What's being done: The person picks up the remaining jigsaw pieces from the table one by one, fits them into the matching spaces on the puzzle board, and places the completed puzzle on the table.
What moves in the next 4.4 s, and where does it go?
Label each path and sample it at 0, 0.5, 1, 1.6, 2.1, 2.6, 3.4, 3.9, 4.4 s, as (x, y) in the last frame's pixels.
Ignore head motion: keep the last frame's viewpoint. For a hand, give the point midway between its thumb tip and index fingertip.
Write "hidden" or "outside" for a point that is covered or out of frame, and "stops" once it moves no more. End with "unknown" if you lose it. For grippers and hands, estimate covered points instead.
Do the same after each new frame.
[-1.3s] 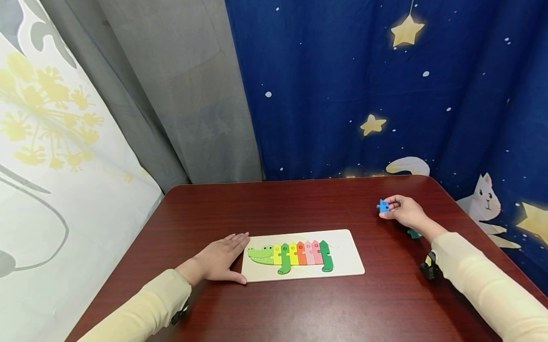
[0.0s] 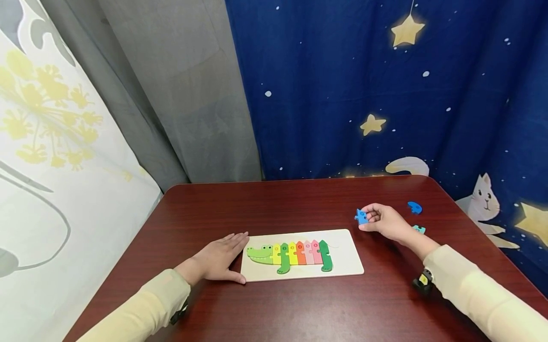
light blue puzzle piece: (362, 218) (353, 227) (345, 238) (339, 246) (336, 250) stops
right hand: (357, 220) (349, 231) (340, 241) (334, 250) (331, 255) stops

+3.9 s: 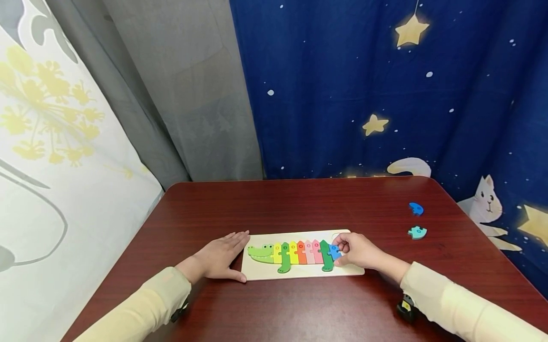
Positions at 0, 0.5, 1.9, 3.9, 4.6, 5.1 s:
right hand: (330, 258) (330, 258) (331, 254) (374, 224) (400, 222) (413, 226)

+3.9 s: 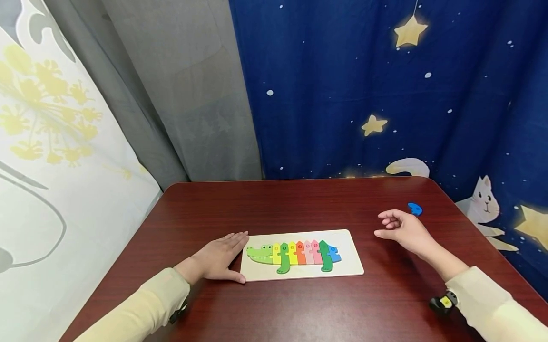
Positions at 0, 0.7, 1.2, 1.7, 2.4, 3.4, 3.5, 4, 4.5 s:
right hand: (373, 224) (398, 222) (411, 227) (416, 233) stops

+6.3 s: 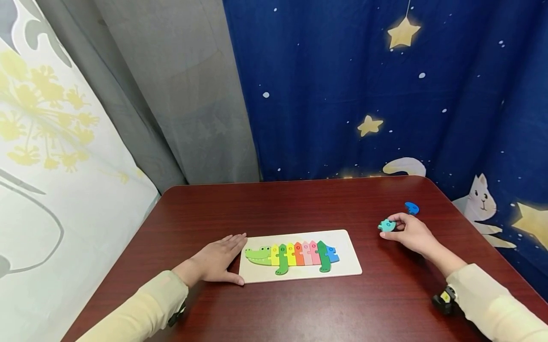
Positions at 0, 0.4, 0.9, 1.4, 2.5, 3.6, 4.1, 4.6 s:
turquoise puzzle piece: (387, 226) (375, 227) (362, 230) (354, 233) (345, 246) stops
right hand: (380, 229) (368, 229) (356, 232) (347, 237) (338, 252) stops

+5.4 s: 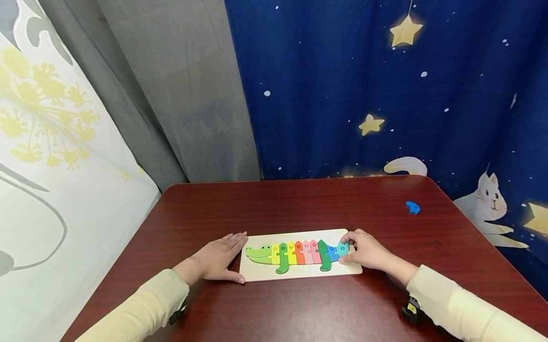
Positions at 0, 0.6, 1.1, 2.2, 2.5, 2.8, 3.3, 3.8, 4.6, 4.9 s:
right hand: (336, 254) (337, 250) (341, 238) (379, 212) (392, 210) (402, 206) (410, 206) stops

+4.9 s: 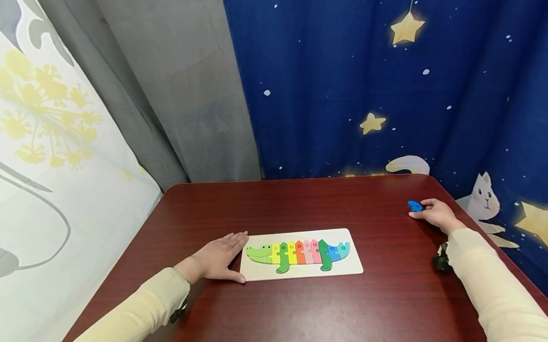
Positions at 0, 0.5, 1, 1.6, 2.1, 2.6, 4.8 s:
dark blue curved puzzle piece: (415, 205) (415, 205) (415, 205) (416, 204) (414, 202) (402, 198) (348, 220)
right hand: (414, 208) (413, 208) (412, 209) (414, 208) (409, 205) (397, 201) (345, 223)

